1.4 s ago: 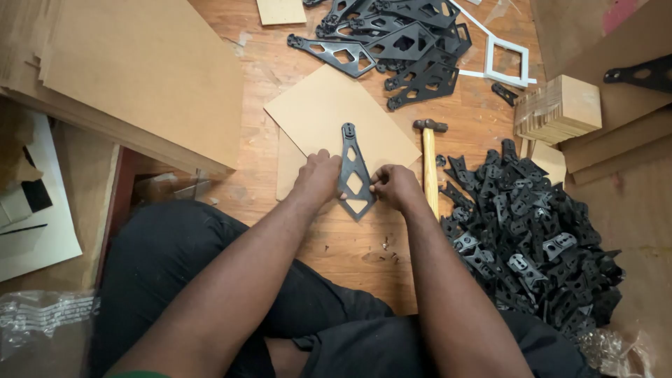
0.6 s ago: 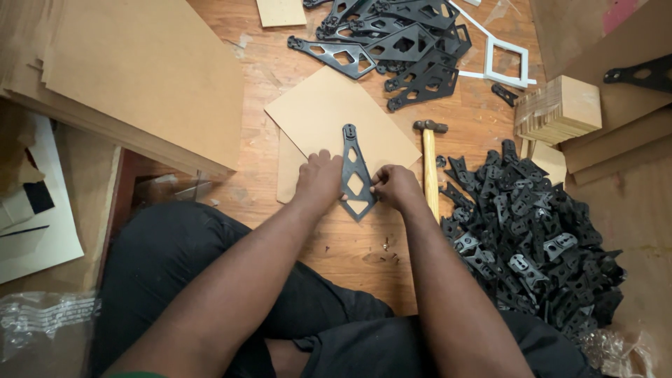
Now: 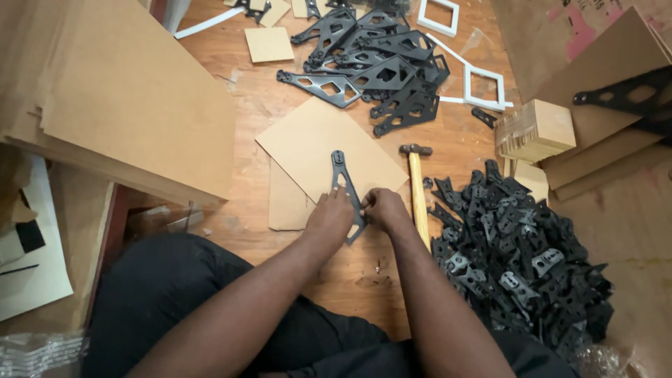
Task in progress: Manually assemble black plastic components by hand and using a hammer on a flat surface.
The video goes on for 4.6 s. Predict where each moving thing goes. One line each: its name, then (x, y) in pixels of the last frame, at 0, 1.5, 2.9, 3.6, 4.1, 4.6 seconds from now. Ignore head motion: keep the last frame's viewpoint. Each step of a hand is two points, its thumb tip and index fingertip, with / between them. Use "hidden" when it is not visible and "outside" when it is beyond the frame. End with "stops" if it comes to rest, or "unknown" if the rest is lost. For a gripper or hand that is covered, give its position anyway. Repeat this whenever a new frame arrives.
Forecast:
black plastic easel leg with cutouts: (346, 196) (345, 186) (337, 182) stops
left hand: (342, 212)/(342, 198) (346, 214)/(345, 207) stops
right hand: (363, 214)/(366, 209) (359, 160)/(361, 158) (338, 147)/(339, 148) (336, 148)/(337, 143) (336, 149)/(338, 148) (338, 151)/(340, 149)

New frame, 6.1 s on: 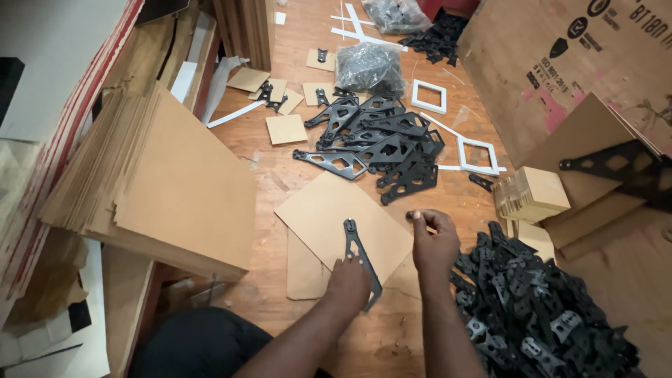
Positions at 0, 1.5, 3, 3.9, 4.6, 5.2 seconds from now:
hammer with wooden handle: (414, 218) (425, 262) (422, 259) (416, 260) stops
left hand: (359, 284)/(358, 274) (369, 289)/(360, 261) stops
right hand: (417, 213)/(415, 213) (418, 277)/(431, 270) (412, 270)/(425, 264) (402, 278)/(414, 271) stops

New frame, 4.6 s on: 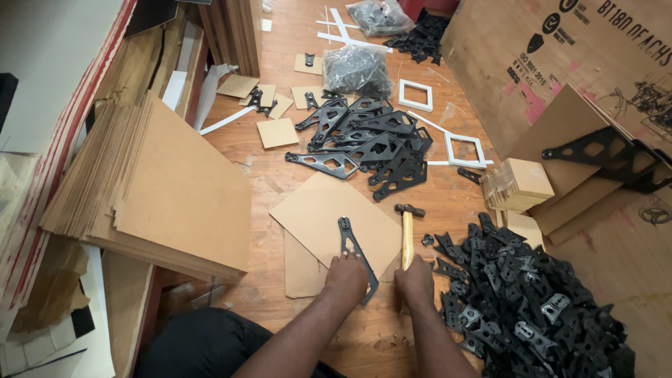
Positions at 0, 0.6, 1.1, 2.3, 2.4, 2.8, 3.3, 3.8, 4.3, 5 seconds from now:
hammer with wooden handle: (407, 248) (408, 247) (407, 247) (408, 247) (408, 247) (408, 247) (407, 247) (408, 198) (419, 187) (366, 236)
left hand: (364, 284)/(355, 254) (361, 284)/(354, 252) (354, 278)/(354, 254) (358, 283)/(356, 253) (358, 284)/(356, 253) (358, 281)/(356, 253) (356, 281)/(356, 253) (361, 287)/(355, 257) (361, 281)/(356, 269) (364, 286)/(361, 266)
right hand: (397, 270)/(410, 263) (397, 270)/(409, 264) (397, 270)/(410, 264) (398, 269)/(410, 264) (397, 268)/(410, 264) (397, 269)/(411, 264) (396, 269)/(410, 264) (404, 228)/(404, 231) (412, 223)/(406, 227) (373, 257)/(380, 257)

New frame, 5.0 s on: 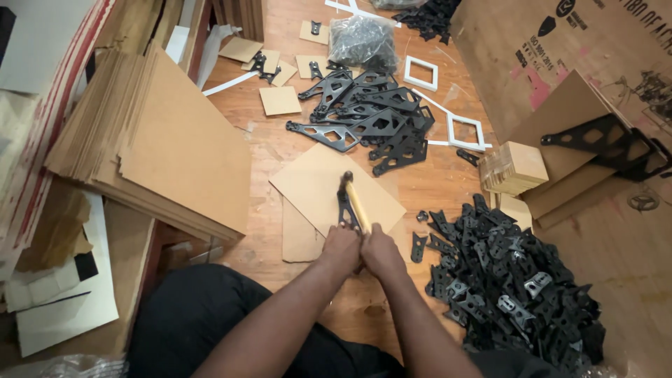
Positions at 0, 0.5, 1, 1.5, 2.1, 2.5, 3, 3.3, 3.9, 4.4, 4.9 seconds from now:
hammer with wooden handle: (359, 211) (368, 200) (406, 233) stops
left hand: (355, 258)/(353, 239) (352, 247)/(353, 230) (352, 247)/(353, 243) (353, 249)/(353, 246) (359, 261)/(354, 237) (356, 268)/(352, 248) (359, 267)/(353, 248) (359, 272)/(352, 250) (363, 256)/(357, 234) (361, 256)/(355, 241) (358, 261)/(354, 245)
right hand: (366, 230)/(373, 231) (375, 218)/(382, 223) (408, 253)/(410, 254) (389, 286)/(395, 282) (365, 202)/(366, 200) (344, 201)/(345, 198) (339, 197)/(339, 196) (343, 200)/(344, 199) (350, 197)/(352, 194) (345, 198)/(343, 195) (345, 200)/(345, 198)

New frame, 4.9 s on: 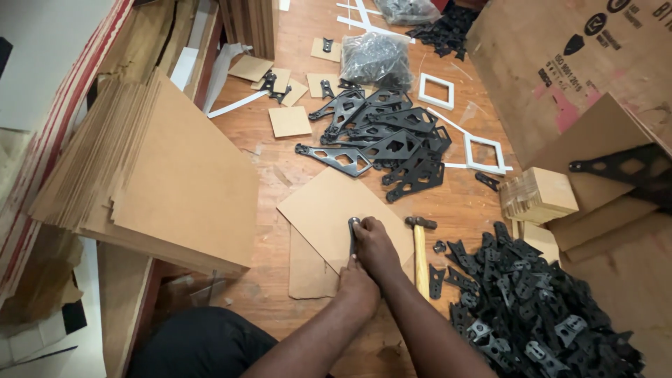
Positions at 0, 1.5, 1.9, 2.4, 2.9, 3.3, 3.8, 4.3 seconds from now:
black plastic easel leg with cutouts: (355, 249) (361, 257) (362, 259) (364, 256) (364, 255) (365, 263) (354, 271) (354, 271)
hammer with wooden handle: (421, 260) (382, 234) (381, 235) (399, 221) (403, 218) (423, 236) (449, 277) (449, 277)
left hand: (370, 300)/(365, 279) (368, 285)/(364, 268) (368, 282)/(367, 268) (369, 290)/(369, 267) (371, 277)/(369, 261) (359, 283)/(362, 266) (308, 312)/(305, 300) (306, 314)/(305, 298)
right hand: (356, 233)/(355, 231) (385, 269)/(390, 266) (390, 265)/(397, 263) (397, 255)/(405, 257) (395, 258)/(403, 256) (428, 269)/(439, 263) (393, 252)/(411, 237) (393, 246)/(414, 239)

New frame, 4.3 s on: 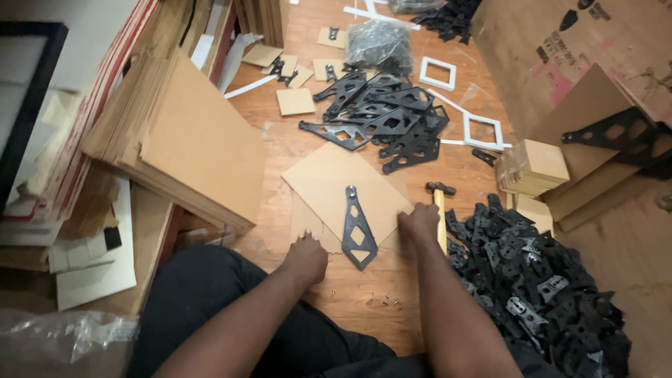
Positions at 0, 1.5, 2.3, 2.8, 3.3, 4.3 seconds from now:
black plastic easel leg with cutouts: (357, 229) (360, 221) (361, 186) (355, 249) stops
brown backing board: (344, 194) (352, 193) (345, 160) (345, 193) (338, 191) (335, 197)
hammer with wooden handle: (440, 223) (440, 223) (440, 223) (440, 223) (439, 222) (355, 226)
left hand: (315, 266)/(316, 254) (320, 264)/(320, 246) (312, 265)/(329, 246) (329, 280)/(321, 269) (326, 255)/(328, 231) (339, 251)/(338, 243)
right hand: (398, 215)/(419, 210) (364, 232)/(364, 233) (378, 195)/(375, 192) (361, 257)/(358, 238) (429, 254)/(451, 247) (362, 248)/(370, 260)

